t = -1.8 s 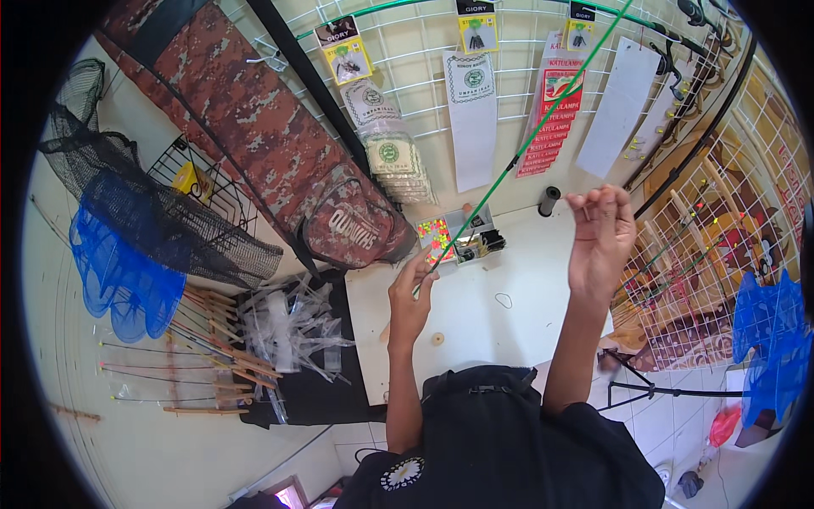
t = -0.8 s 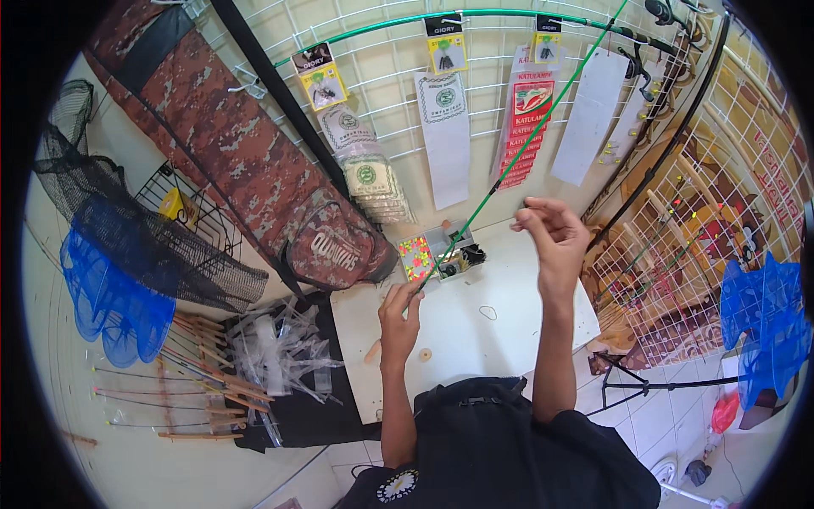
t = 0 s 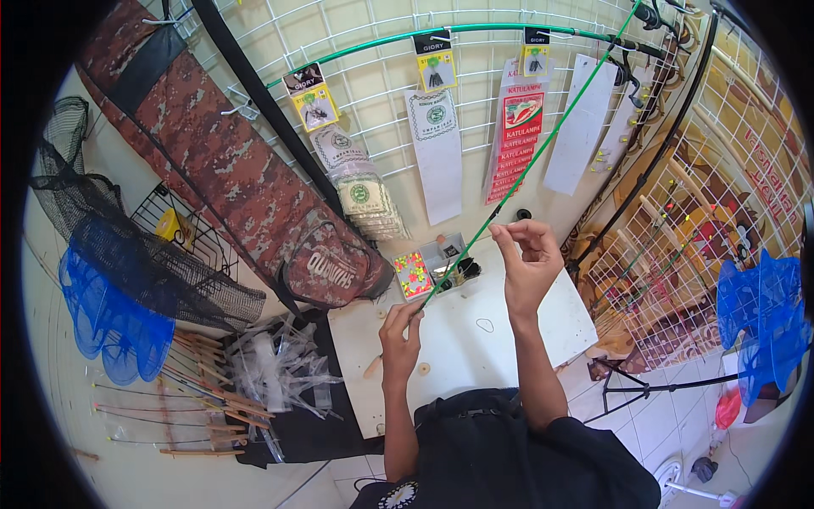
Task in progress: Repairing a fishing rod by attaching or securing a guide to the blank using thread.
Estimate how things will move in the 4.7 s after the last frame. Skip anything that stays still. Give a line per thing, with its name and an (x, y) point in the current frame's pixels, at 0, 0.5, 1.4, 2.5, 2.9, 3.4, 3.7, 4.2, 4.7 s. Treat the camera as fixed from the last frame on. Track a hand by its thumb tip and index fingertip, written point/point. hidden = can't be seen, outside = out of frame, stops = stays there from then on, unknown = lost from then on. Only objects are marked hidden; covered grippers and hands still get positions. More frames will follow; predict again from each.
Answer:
green fishing rod with wooden handle: (493, 214) (497, 212) (500, 208) (500, 218) (494, 246) (473, 313) (485, 337) (470, 344) (462, 341)
left hand: (418, 316)/(422, 303) (418, 316)/(422, 303) (419, 316)/(424, 302) (418, 319)/(422, 304) (419, 326)/(427, 307) (420, 358)/(432, 331) (442, 375)/(456, 350) (415, 396)/(426, 370) (396, 394)/(403, 376)
right hand: (495, 230)/(509, 228) (495, 229)/(509, 226) (499, 222)/(509, 207) (512, 225)/(512, 224) (558, 210)/(552, 209) (613, 227)/(606, 220) (624, 235)/(619, 228) (580, 258)/(575, 256) (556, 270)/(551, 272)

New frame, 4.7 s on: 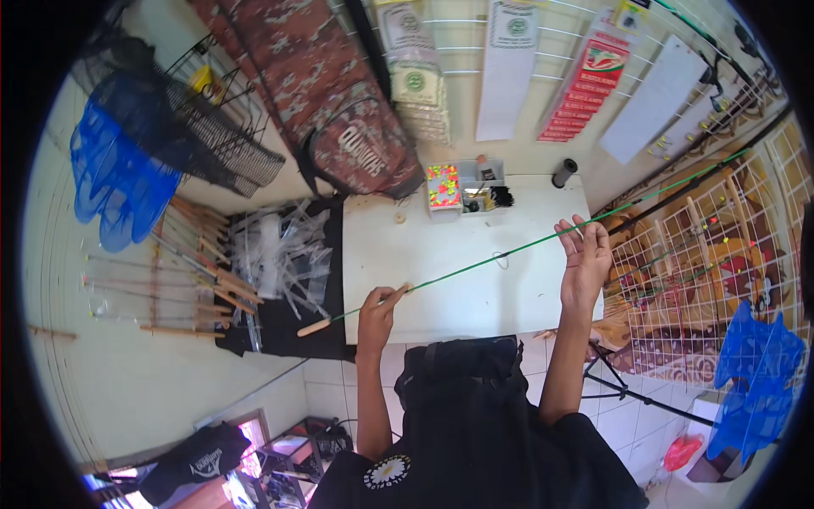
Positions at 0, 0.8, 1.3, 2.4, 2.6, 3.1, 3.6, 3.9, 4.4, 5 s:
green fishing rod with wooden handle: (477, 265) (525, 266) (502, 282) (508, 289) (514, 287) (511, 280) (510, 275) (511, 275) stops
left hand: (392, 304)/(405, 286) (499, 277)/(493, 230) (404, 268)/(392, 256) (444, 264)/(441, 251) (439, 268)/(434, 251) (439, 270)/(436, 251) (433, 260)/(428, 257) (432, 254)/(426, 254) (428, 254)/(420, 255) (442, 273)/(437, 268)
right hand: (593, 225)/(588, 225) (589, 246)/(583, 246) (588, 257)/(582, 256) (593, 268)/(588, 266) (596, 268)/(591, 267) (593, 260)/(589, 259) (591, 253)/(587, 252) stops

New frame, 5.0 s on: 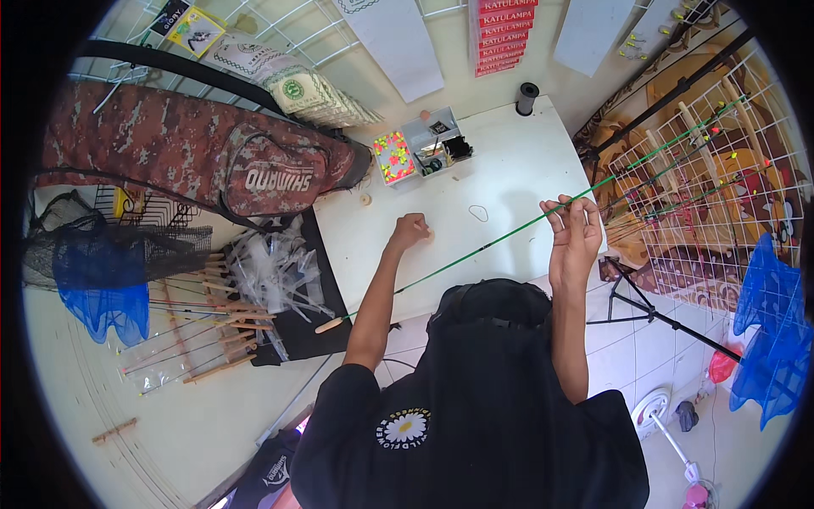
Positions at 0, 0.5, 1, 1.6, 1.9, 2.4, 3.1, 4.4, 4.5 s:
green fishing rod with wooden handle: (480, 243) (484, 241) (484, 241) (484, 242) (483, 236) (496, 219) (509, 180) (519, 199) (522, 202)
left hand: (428, 236)/(422, 233) (391, 210)/(386, 212) (355, 195)/(347, 203) (257, 257)/(259, 260) (285, 292)/(276, 297) (497, 230)/(489, 203) (482, 211)/(480, 201) (481, 226)/(481, 222) (486, 228)/(487, 225)

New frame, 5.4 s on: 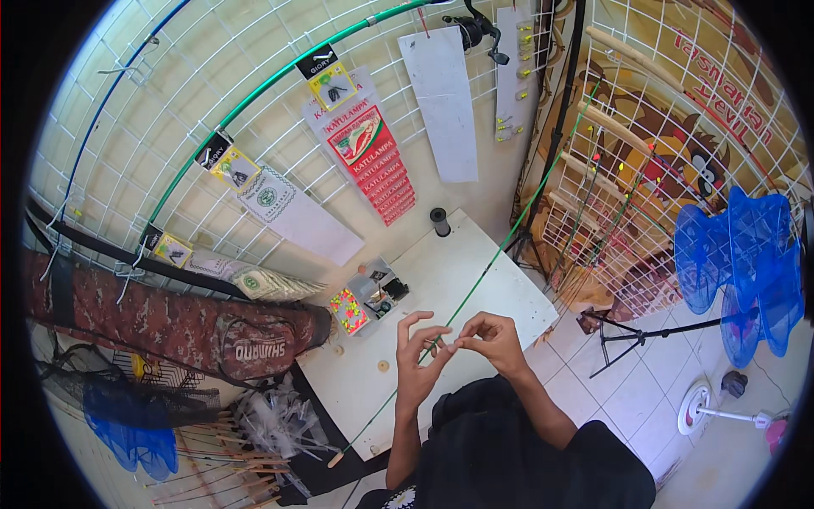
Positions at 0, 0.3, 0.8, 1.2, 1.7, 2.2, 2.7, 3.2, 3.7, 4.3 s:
green fishing rod with wooden handle: (460, 307) (472, 310) (465, 304) (464, 290) (463, 285) (467, 286) (466, 283) (470, 280) stops
left hand: (451, 347)/(443, 327) (464, 355)/(462, 342) (458, 342)/(456, 336) (456, 326)/(444, 309) (447, 316)/(446, 313) (448, 320)/(448, 315) (447, 320)/(447, 317) (447, 318)/(448, 316) (452, 316)/(450, 314) (455, 315)/(454, 314)
right hand: (458, 343)/(462, 334) (462, 350)/(471, 339) (466, 349)/(462, 343) (483, 305)/(483, 299) (478, 284)/(479, 284) (478, 281)/(476, 284) (480, 278)/(478, 279) (480, 268)/(479, 266) (487, 266)/(480, 263) (492, 265)/(490, 264)

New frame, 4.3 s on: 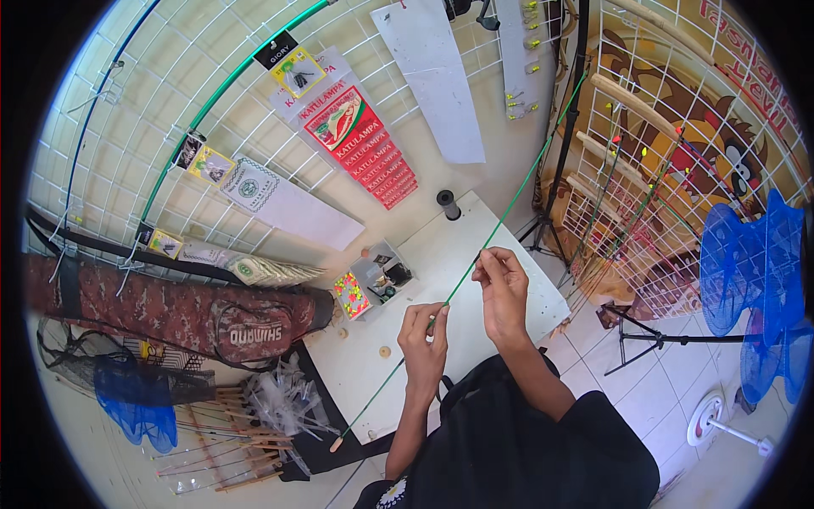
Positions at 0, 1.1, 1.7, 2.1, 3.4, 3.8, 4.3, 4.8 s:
green fishing rod with wooden handle: (467, 272) (473, 259) (471, 261) (472, 260) (482, 262) (459, 296) (442, 354) (430, 366)
left hand: (444, 310)/(444, 308) (441, 310)/(441, 308) (438, 311)/(438, 308) (439, 311)/(439, 309) (448, 312)/(448, 308) (448, 322)/(444, 310) (363, 426)/(360, 437) (359, 427)/(358, 424)
right hand: (486, 257)/(484, 255) (554, 151)/(549, 150) (557, 141)/(554, 144) (560, 138)/(555, 138) (565, 136)/(560, 143) (581, 122)/(579, 132) (605, 123)/(613, 131) (607, 135)/(618, 141)

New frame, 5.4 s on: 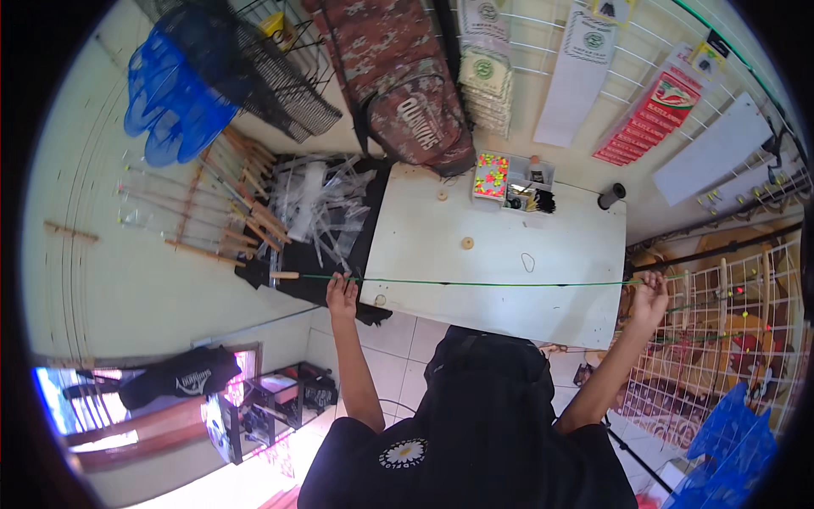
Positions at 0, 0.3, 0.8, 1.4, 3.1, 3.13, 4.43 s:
green fishing rod with wooden handle: (490, 284) (493, 290) (510, 288) (567, 288) (588, 281) (588, 280) (573, 281)
left hand: (338, 275)/(335, 272) (346, 275)/(331, 277) (586, 286)/(593, 257) (634, 291)/(637, 285) (636, 279)/(633, 276) (636, 279)/(633, 276) (632, 283)/(628, 280)
right hand: (664, 276)/(662, 280) (661, 286)/(655, 288) (652, 289)/(648, 288) (653, 291)/(649, 287) (685, 279)/(684, 275) (686, 279)/(685, 275) (709, 298)/(709, 297)

